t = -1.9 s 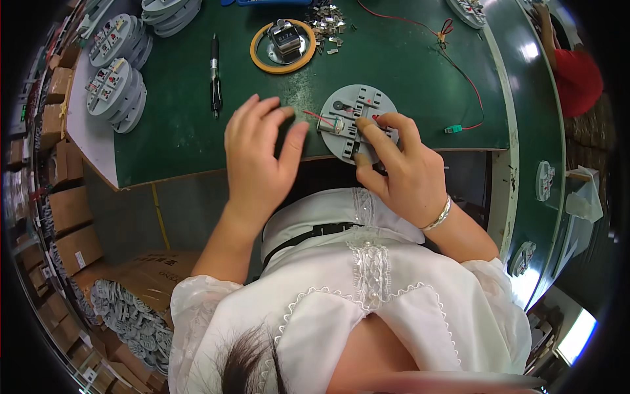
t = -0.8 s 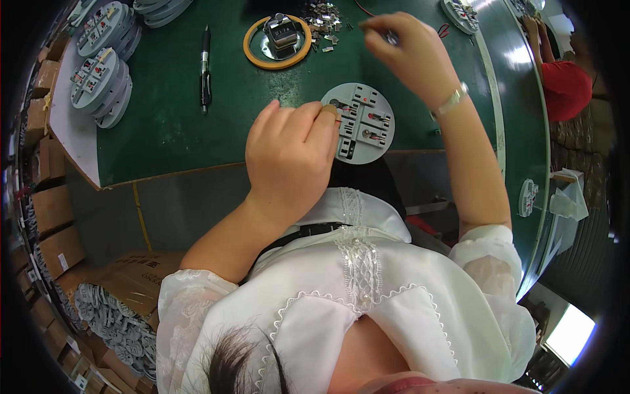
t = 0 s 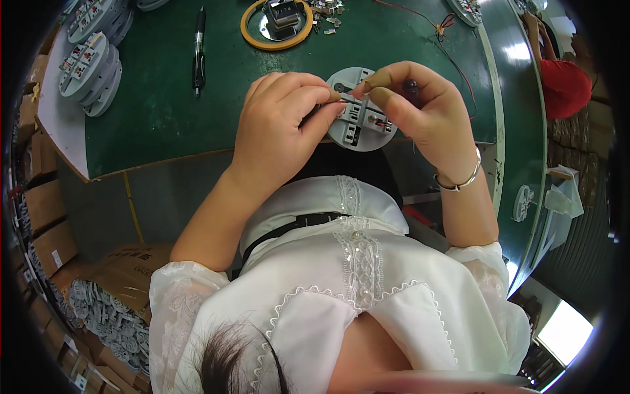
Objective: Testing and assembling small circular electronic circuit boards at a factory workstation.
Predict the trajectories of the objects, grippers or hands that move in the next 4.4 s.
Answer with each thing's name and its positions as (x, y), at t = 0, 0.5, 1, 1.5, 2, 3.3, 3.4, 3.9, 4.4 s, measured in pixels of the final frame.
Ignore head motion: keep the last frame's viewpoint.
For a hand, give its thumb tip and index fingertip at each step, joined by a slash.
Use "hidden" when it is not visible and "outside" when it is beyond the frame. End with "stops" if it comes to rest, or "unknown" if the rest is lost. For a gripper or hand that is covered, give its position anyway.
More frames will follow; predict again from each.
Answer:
round gray circuit board: (361, 109) (354, 110) (340, 113) (322, 122) (323, 124) (326, 136) (324, 134) (347, 114) (353, 109)
small dark-handled screwdriver: (411, 89) (390, 84) (369, 107) (340, 124) (341, 139) (337, 172) (332, 171) (343, 33) (359, 33)
left hand: (339, 108)/(328, 101) (331, 108)/(327, 102) (315, 113)/(312, 103) (298, 123)/(294, 113) unknown
right hand: (375, 95)/(366, 86) (358, 93)/(353, 87) (347, 118)/(349, 108) (324, 132)/(330, 117) (320, 144)/(319, 128) (336, 168)/(323, 146) (333, 165)/(318, 145) (333, 44)/(330, 30) (343, 45)/(341, 30)

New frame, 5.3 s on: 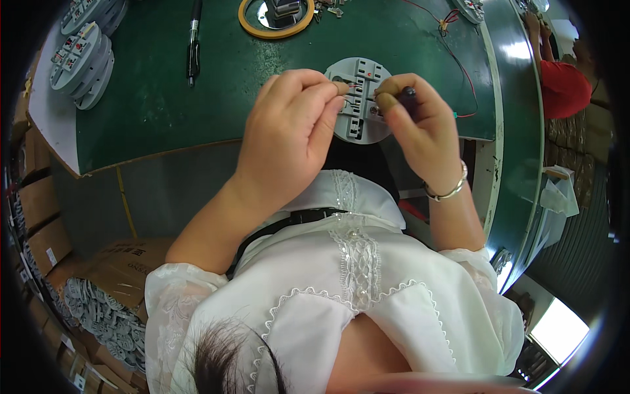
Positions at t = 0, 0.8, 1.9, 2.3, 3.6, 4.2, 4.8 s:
round gray circuit board: (360, 100) (339, 113) (315, 119) (314, 120) (333, 111) (377, 102) (378, 104)
small dark-handled screwdriver: (408, 96) (390, 125) (367, 133) (363, 138) (347, 153) (445, 86) (438, 88)
left hand: (341, 105)/(341, 87) (326, 119)/(325, 109) (298, 128)/(293, 123) (298, 131)/(293, 124) (312, 126)/(312, 117) (353, 115)/(363, 103) (357, 119)/(370, 105)
right hand: (383, 99)/(383, 91) (355, 125)/(366, 115) (340, 134)/(345, 120) (334, 133)/(339, 119) (341, 148)/(328, 124) (491, 96)/(489, 81) (449, 44)/(424, 85)

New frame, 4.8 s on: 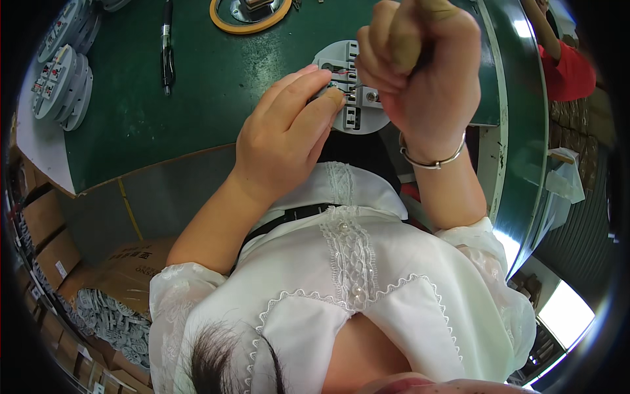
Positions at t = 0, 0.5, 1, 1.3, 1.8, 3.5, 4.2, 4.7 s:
round gray circuit board: (352, 88) (348, 78) (348, 83) (351, 77) (353, 73) (303, 74) (238, 75) (260, 74)
round gray circuit board: hidden hidden hidden hidden hidden (535, 46) (493, 75) (426, 66)
green test plug with red wire: (443, 97) (443, 97) (443, 97) (443, 97) (435, 83) hidden hidden hidden
small dark-handled screwdriver: (418, 59) (352, 69) (454, 136) (477, 157) (494, 106) hidden hidden hidden
left hand: (328, 108)/(338, 90) (311, 89)/(322, 71) (316, 97)/(322, 83) (376, 107)/(368, 58) (445, 106)/(424, 20) outside (286, 97)/(230, 23) (366, 122)/(369, 59)
right hand: outside/(399, 58) (468, 18)/(430, 82) (462, 45)/(421, 92) (489, 106)/(482, 94) (478, 95)/(476, 81) (558, 58)/(549, 65) (523, 93)/(526, 72) (437, 155)/(453, 120)

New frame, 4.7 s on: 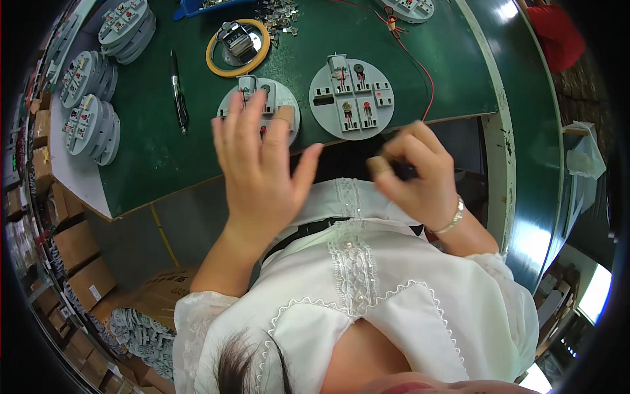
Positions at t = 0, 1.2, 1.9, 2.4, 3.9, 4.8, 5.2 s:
round gray circuit board: (351, 98) (316, 102) (285, 115) (280, 127) (315, 125) (505, 98) (540, 122)
green test plug with red wire: hidden (339, 92) (310, 99) (324, 138) (377, 112) (437, 93) (437, 93)
small dark-handled screwdriver: hidden (375, 97) (345, 111) (358, 153) (414, 127) hidden hidden
left hand: (316, 152)/(296, 112) (336, 146)/(315, 121) (314, 152)/(292, 134) (313, 157)/(291, 132) (333, 156)/(324, 117) (331, 87)/(279, 3) (245, 42)/outside
right hand: (377, 167)/(381, 137) (352, 98)/(344, 79) (320, 110)/(313, 89) (333, 148)/(324, 130) (387, 124)/(389, 104) (523, 94)/(513, 83) (547, 134)/(552, 139)

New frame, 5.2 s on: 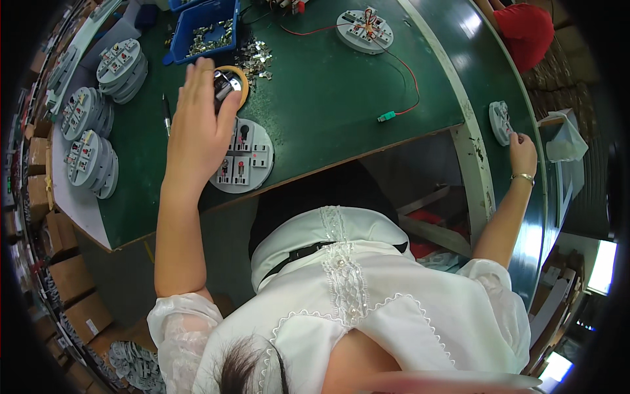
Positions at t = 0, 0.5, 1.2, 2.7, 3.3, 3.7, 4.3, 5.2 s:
round gray circuit board: (239, 155) (270, 152) (286, 147) (285, 154) (289, 148) (293, 147) (296, 144) (507, 78)
round gray circuit board: (500, 123) (330, 229) stops
green test plug with red wire: (387, 116) (380, 116) (294, 136) (284, 172) (319, 154) (324, 137) (345, 131) (383, 110)
small dark-handled screwdriver: hidden (413, 124) (314, 143) (282, 193) (318, 178) (316, 155) (340, 157) hidden
left hand: (234, 98)/(208, 62) (281, 190)/(265, 147) (295, 182)/(260, 137) (274, 186)/(240, 148) (284, 189)/(244, 145) (286, 186)/(249, 143) (284, 186)/(249, 143) (241, 82)/(203, 46)
right hand: (514, 133)/(520, 136) (389, 125)/(383, 108) (298, 145)/(292, 128) (271, 193)/(262, 177) (300, 171)/(293, 155) (304, 152)/(299, 137) (318, 155)/(311, 141) (521, 72)/(519, 72)

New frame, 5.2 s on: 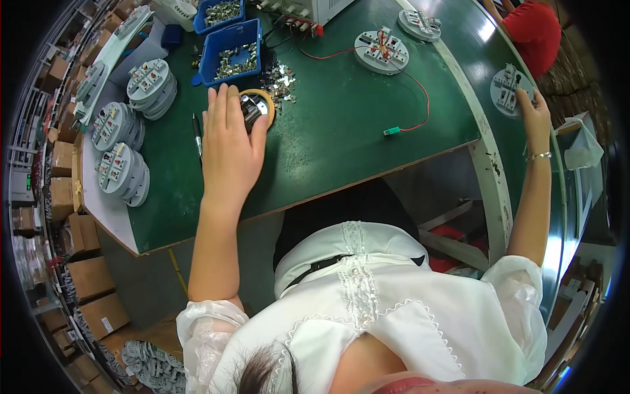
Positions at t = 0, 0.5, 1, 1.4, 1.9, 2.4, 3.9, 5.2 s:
round gray circuit board: (511, 91) (496, 77) (498, 95) stops
round gray circuit board: (381, 51) (381, 51) (364, 60) (319, 139) (308, 165) (277, 176) (306, 175) (342, 159)
round gray circuit board: (419, 25) (419, 25) (419, 30) (424, 97) (410, 151) (414, 151) (393, 122) (393, 122)
green test plug with red wire: (392, 131) (392, 131) (392, 131) (392, 131) (392, 131) (392, 131) hidden (325, 164)
small dark-handled screwdriver: hidden hidden hidden (458, 106) (445, 151) (427, 199) hidden (302, 189)
left hand: (265, 118)/(232, 87) (313, 98)/(289, 61) (407, 83)/(408, 57) (360, 163)/(359, 131) (316, 191)/(300, 168) (268, 190)/(272, 167) (298, 215)/(277, 174) (291, 224)/(262, 189)
right hand: (520, 85)/(520, 84) (505, 59)/(513, 60) (442, 39)/(439, 30) (448, 107)/(447, 89) (399, 180)/(400, 147) (434, 145)/(419, 143) (340, 213)/(335, 203) (290, 192)/(285, 184)

